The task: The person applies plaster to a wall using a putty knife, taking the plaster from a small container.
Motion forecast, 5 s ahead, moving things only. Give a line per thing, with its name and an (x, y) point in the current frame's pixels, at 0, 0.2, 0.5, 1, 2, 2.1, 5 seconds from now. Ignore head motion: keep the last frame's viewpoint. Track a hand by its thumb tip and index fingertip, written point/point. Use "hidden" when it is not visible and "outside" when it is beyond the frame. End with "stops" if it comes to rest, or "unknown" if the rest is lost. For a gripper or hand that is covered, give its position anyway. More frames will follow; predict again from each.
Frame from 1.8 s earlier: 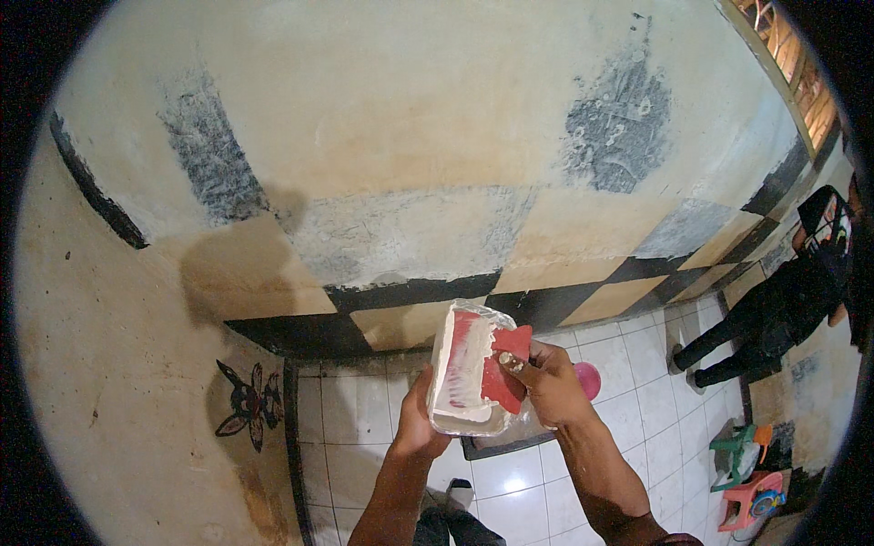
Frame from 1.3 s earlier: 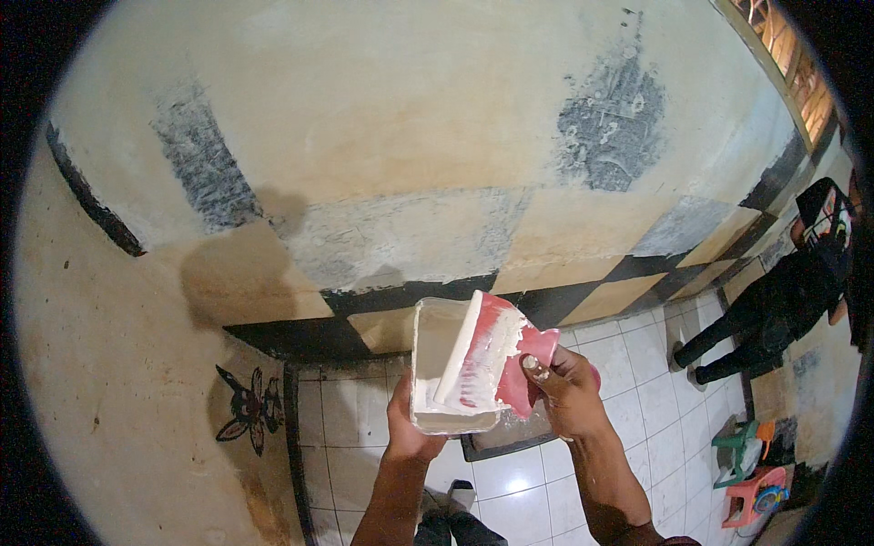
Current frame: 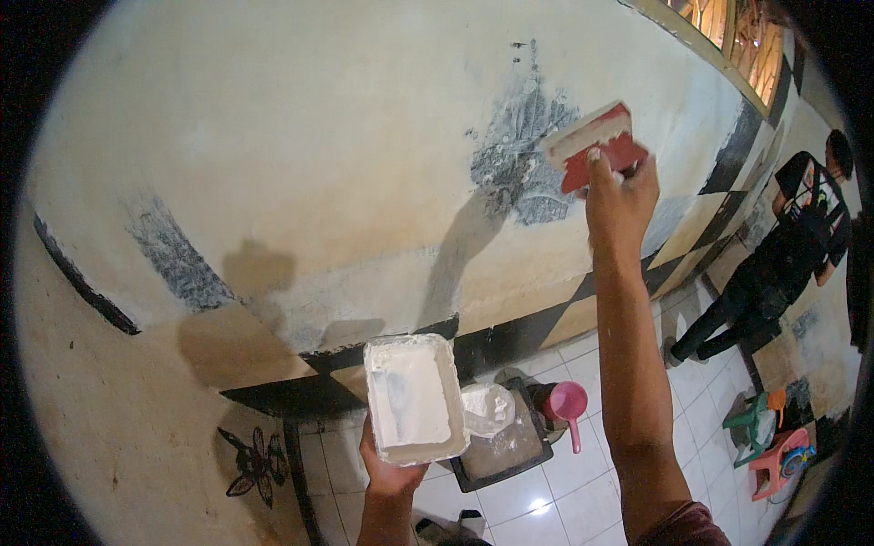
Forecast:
rectangular plastic plaster container: (415, 399) (415, 406) (407, 415) (396, 426) (401, 433) (399, 436) hidden
red plastic putty knife: (595, 147) (550, 101) (485, 210) (542, 140) (490, 176) (507, 198) (443, 219)
left hand: (394, 421)/(409, 391) (372, 420)/(399, 397) (365, 432)/(391, 406) (356, 441)/(379, 413) (359, 448)/(383, 419) (356, 450)/(380, 421) unknown
right hand: (588, 152)/(608, 142) (530, 126)/(556, 102) (468, 220)/(488, 197) (564, 117)/(565, 123) (510, 179)/(513, 175) (526, 201)/(528, 196) (447, 244)/(453, 225)

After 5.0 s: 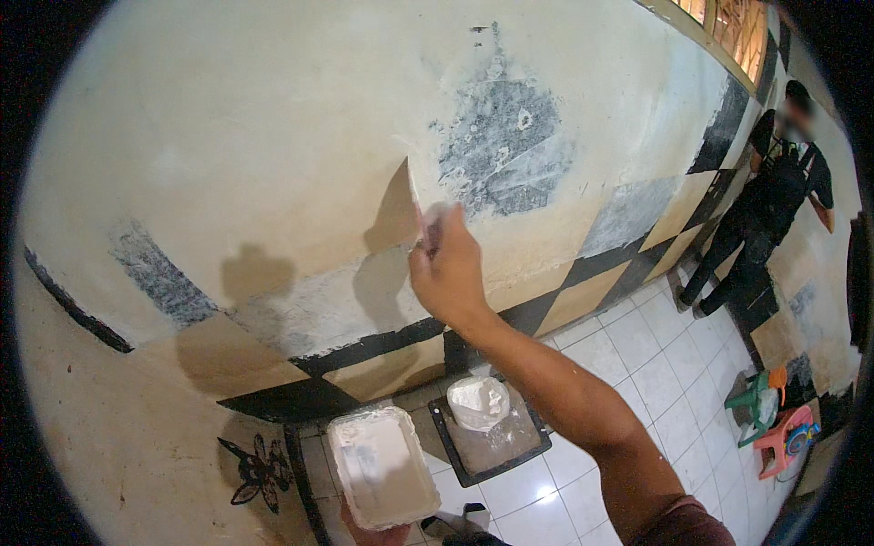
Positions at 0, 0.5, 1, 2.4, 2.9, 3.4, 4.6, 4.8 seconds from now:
red plastic putty knife: (422, 213) (508, 164) (514, 118) (480, 259) (506, 36) (484, 149) (492, 201) (517, 248)
right hand: (428, 239)/(433, 218) (505, 210)/(497, 182) (540, 156)/(534, 145) (491, 293)/(480, 270) (520, 83)/(506, 55) (504, 188)/(491, 158) (500, 229)/(490, 210) (523, 274)/(517, 262)

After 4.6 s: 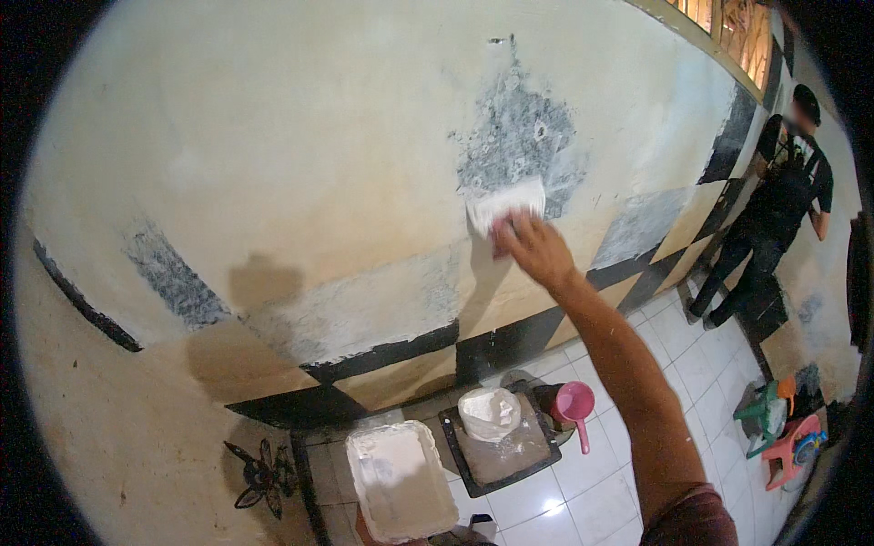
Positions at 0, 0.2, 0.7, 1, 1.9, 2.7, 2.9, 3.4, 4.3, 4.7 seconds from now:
rectangular plastic plaster container: (400, 480) (403, 481) (413, 471) (410, 477) (397, 484) (389, 497) stops
red plastic putty knife: (505, 212) (529, 259) (548, 167) (537, 274) (530, 275) (502, 208) (406, 270) (627, 172) (562, 214) (371, 337)
left hand: (356, 501)/(384, 476) (360, 503)/(386, 482) (376, 491)/(391, 473) (364, 500)/(385, 475) (355, 505)/(378, 480) (351, 516)/(373, 500) (346, 514)/(368, 491) (344, 513)/(368, 483) (351, 508)/(374, 489) (349, 511)/(370, 491)
right hand: (513, 239)/(504, 220) (535, 284)/(529, 272) (549, 199)/(540, 177) (539, 298)/(538, 286) (516, 287)/(524, 290) (479, 239)/(478, 231) (403, 310)/(394, 293) (604, 184)/(612, 183) (538, 239)/(545, 231) (376, 368)/(374, 345)

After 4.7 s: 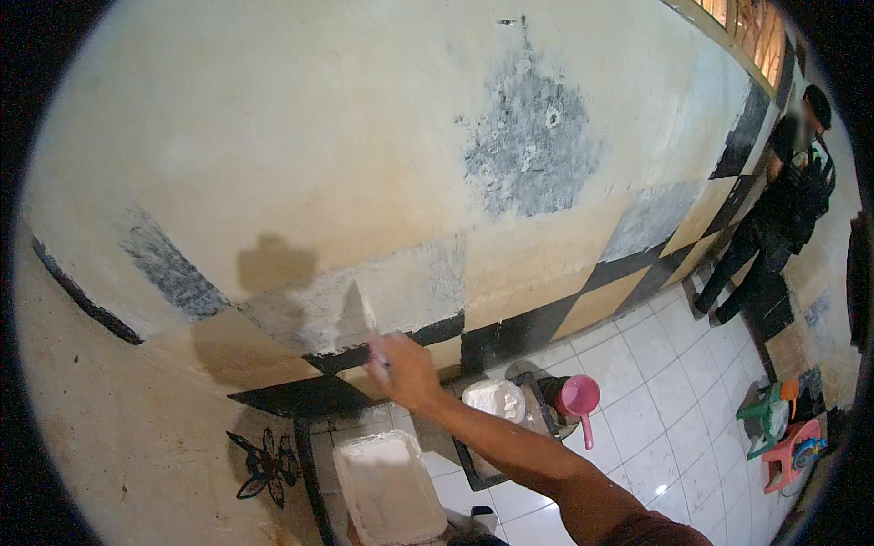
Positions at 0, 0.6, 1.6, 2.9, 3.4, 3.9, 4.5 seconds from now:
rectangular plastic plaster container: (388, 490) (397, 489) outside outside outside outside outside
red plastic putty knife: (373, 328) (515, 479) (607, 484) outside outside outside outside
left hand: (349, 506)/(370, 485) (358, 515)/(378, 489) outside outside outside outside/(314, 545) outside/(371, 526)
right hand: (378, 360)/(376, 337) (525, 494)/(524, 478) (626, 513)/(628, 480) outside outside outside outside

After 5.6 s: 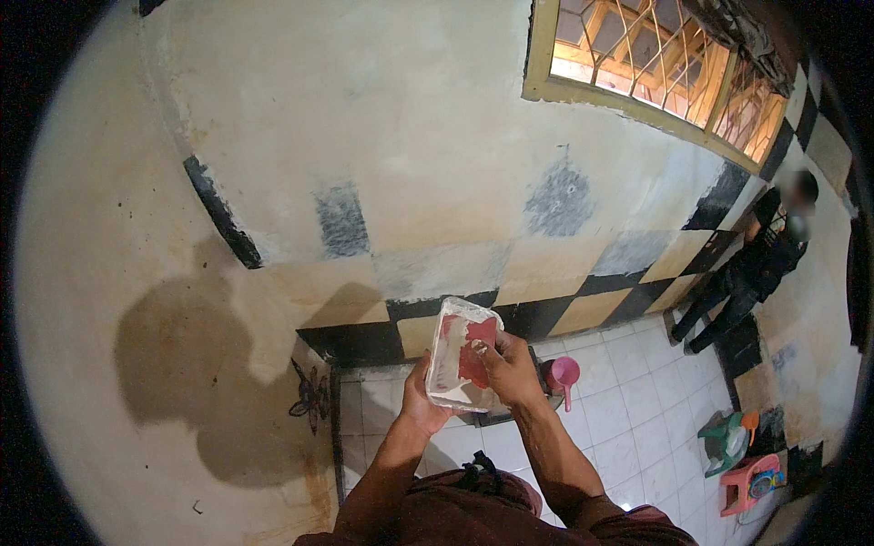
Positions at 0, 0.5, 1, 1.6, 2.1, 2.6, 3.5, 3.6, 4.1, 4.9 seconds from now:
rectangular plastic plaster container: (463, 355) (446, 359) (442, 352) (459, 346) (476, 348) (499, 355) (514, 359) (514, 358) (467, 372) (416, 397)
red plastic putty knife: (468, 349) (464, 354) (478, 342) (495, 338) (514, 342) (534, 351) (556, 355) (554, 356) (521, 321) (486, 305)
left hand: (424, 353)/(459, 348) (407, 355)/(446, 352) (405, 351)/(445, 341) (424, 347)/(464, 336) (442, 352)/(484, 341) (466, 357)/(504, 346) (483, 362)/(516, 353) (483, 361)/(516, 352) (445, 385)/(454, 370) (389, 408)/(403, 397)
right hand: (477, 344)/(468, 342) (476, 350)/(469, 346) (502, 347)/(493, 346) (519, 345)/(510, 331) (539, 346)/(528, 336) (554, 360)/(548, 348) (574, 366)/(568, 361) (572, 367)/(566, 362) (532, 328)/(528, 324) (492, 310)/(489, 312)

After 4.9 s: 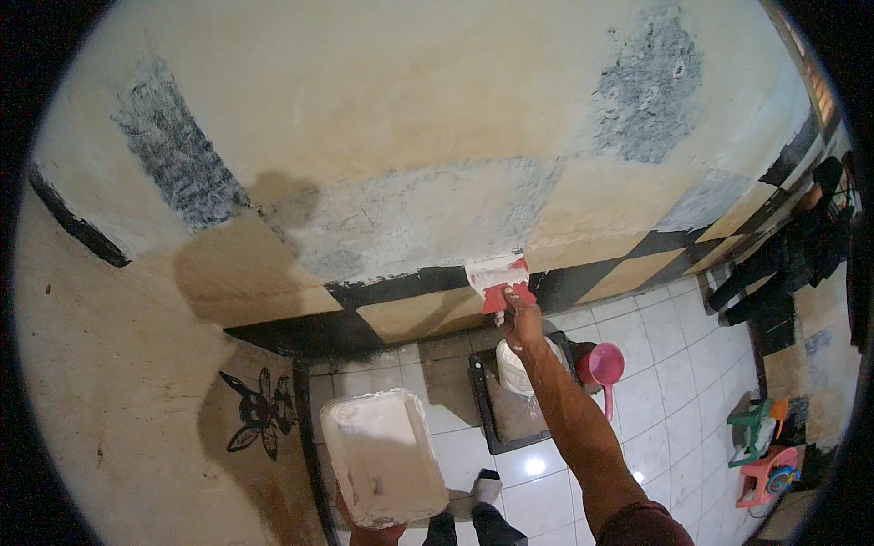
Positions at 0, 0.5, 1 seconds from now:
rectangular plastic plaster container: (384, 457) (389, 466) (385, 479)
red plastic putty knife: (500, 280) (516, 181) (500, 288)
left hand: (339, 482)/(363, 459) (343, 487)/(367, 464) (341, 503)/(363, 478)
right hand: (509, 288)/(505, 291) (546, 162)/(535, 171) (512, 291)/(510, 291)

